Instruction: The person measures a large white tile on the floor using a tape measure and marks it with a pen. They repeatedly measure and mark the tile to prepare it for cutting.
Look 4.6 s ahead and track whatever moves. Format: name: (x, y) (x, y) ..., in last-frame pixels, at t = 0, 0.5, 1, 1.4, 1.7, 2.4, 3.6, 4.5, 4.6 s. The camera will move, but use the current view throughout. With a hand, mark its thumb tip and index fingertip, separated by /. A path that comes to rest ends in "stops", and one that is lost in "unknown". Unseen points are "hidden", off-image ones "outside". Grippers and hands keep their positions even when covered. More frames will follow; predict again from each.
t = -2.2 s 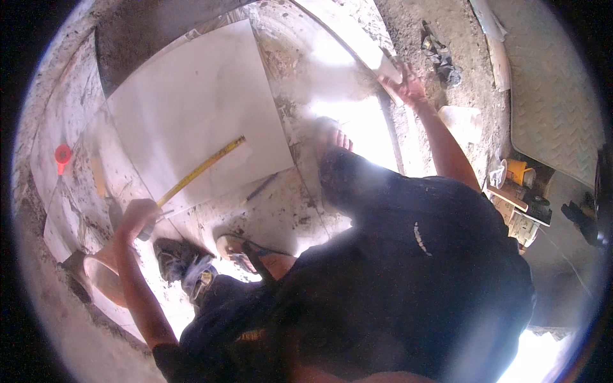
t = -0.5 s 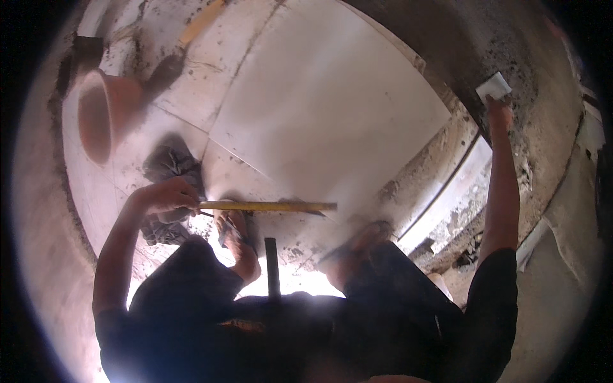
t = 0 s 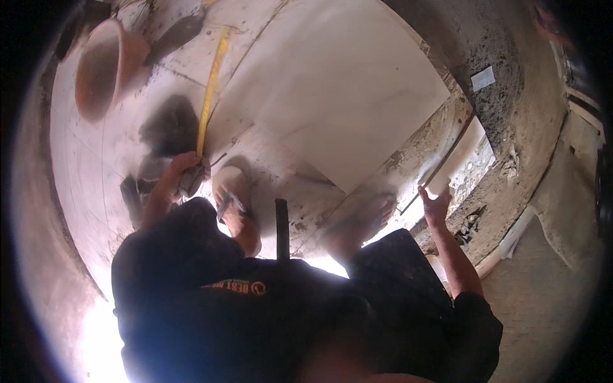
yellow tape measure: (193, 176) (181, 173) (181, 175) (179, 179) (176, 179) (178, 175) stops
long narrow tile strip: (450, 165) (455, 168) (387, 84) (350, 57) (348, 50) (353, 48) (357, 44) stops
left hand: (195, 158)/(206, 165) (177, 153)/(187, 155) (178, 156)/(185, 159) (175, 161)/(182, 165) (171, 157)/(181, 161) (173, 153)/(183, 156) (177, 147)/(185, 152) stops
right hand: (421, 188)/(446, 179) (448, 188)/(447, 172) (398, 136)/(413, 93) (385, 106)/(398, 69) (377, 102)/(392, 69) (354, 76)/(367, 53) (357, 66)/(369, 47) stops

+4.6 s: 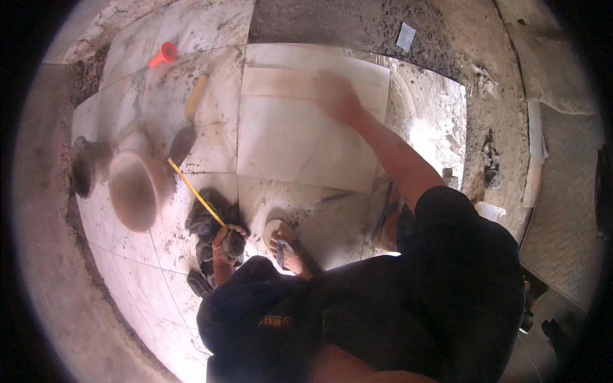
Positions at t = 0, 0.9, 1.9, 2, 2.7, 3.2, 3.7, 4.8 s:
yellow tape measure: (234, 243) (234, 243) (267, 200) (267, 200) (254, 222) (247, 217) (250, 210) (246, 208)
long narrow tile strip: (306, 84) (304, 85) (299, 88) (299, 88) (290, 90) (297, 83) (303, 81) (306, 78)
left hand: (224, 227)/(232, 227) (224, 227)/(233, 228) (265, 189)/(274, 192) (266, 192)/(274, 193) (254, 214)/(254, 215) (246, 210)/(247, 211) (251, 206)/(248, 208) (248, 204)/(245, 208)
right hand: (318, 101)/(315, 80) (321, 99)/(317, 81) (267, 154)/(271, 160) (267, 150)/(272, 158) (276, 98)/(280, 76) (295, 93)/(286, 70) (295, 89)/(288, 68) (299, 87)/(292, 66)

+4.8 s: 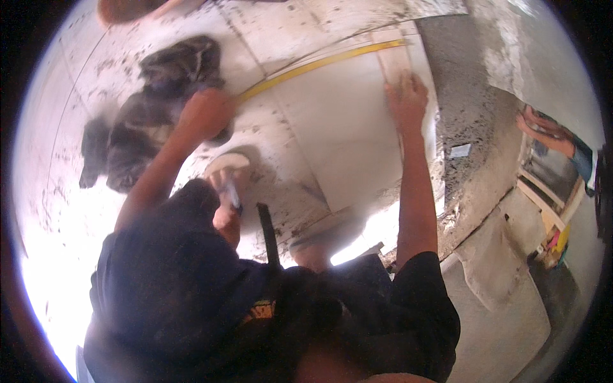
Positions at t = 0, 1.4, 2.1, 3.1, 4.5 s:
yellow tape measure: (222, 112) (218, 116) (222, 116) (324, 145) (288, 192)
long narrow tile strip: (403, 93) (401, 88) (401, 87) (414, 111) (414, 111)
left hand: (230, 111)/(220, 110) (225, 107)/(220, 108) (225, 110)/(221, 106) (359, 116)/(354, 130) (372, 143)/(368, 143)
right hand: (386, 87)/(406, 71) (385, 87)/(404, 70) (385, 85)/(404, 69) (350, 179)/(380, 135) (284, 199)/(291, 180)

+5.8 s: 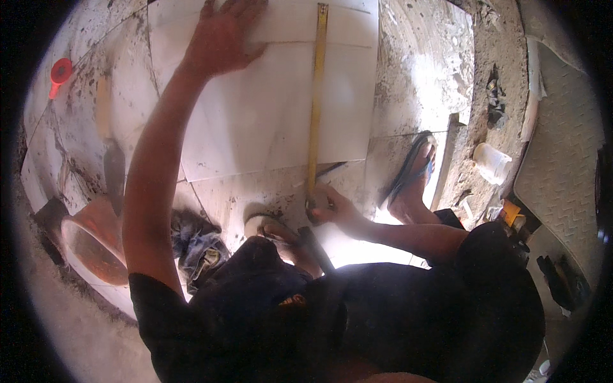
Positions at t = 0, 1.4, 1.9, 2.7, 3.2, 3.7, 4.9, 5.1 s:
yellow tape measure: (316, 204) (326, 202) stops
long narrow tile strip: (273, 23) (355, 48) hidden hidden hidden hidden hidden hidden
left hand: (260, 42)/(262, 0) (261, 38)/outside (265, 38)/outside (288, 36)/outside stops
right hand: (314, 212)/(314, 186) (325, 210)/(322, 186) (325, 207)/(324, 183) (326, 207)/(323, 184) (328, 205)/(324, 183) stops

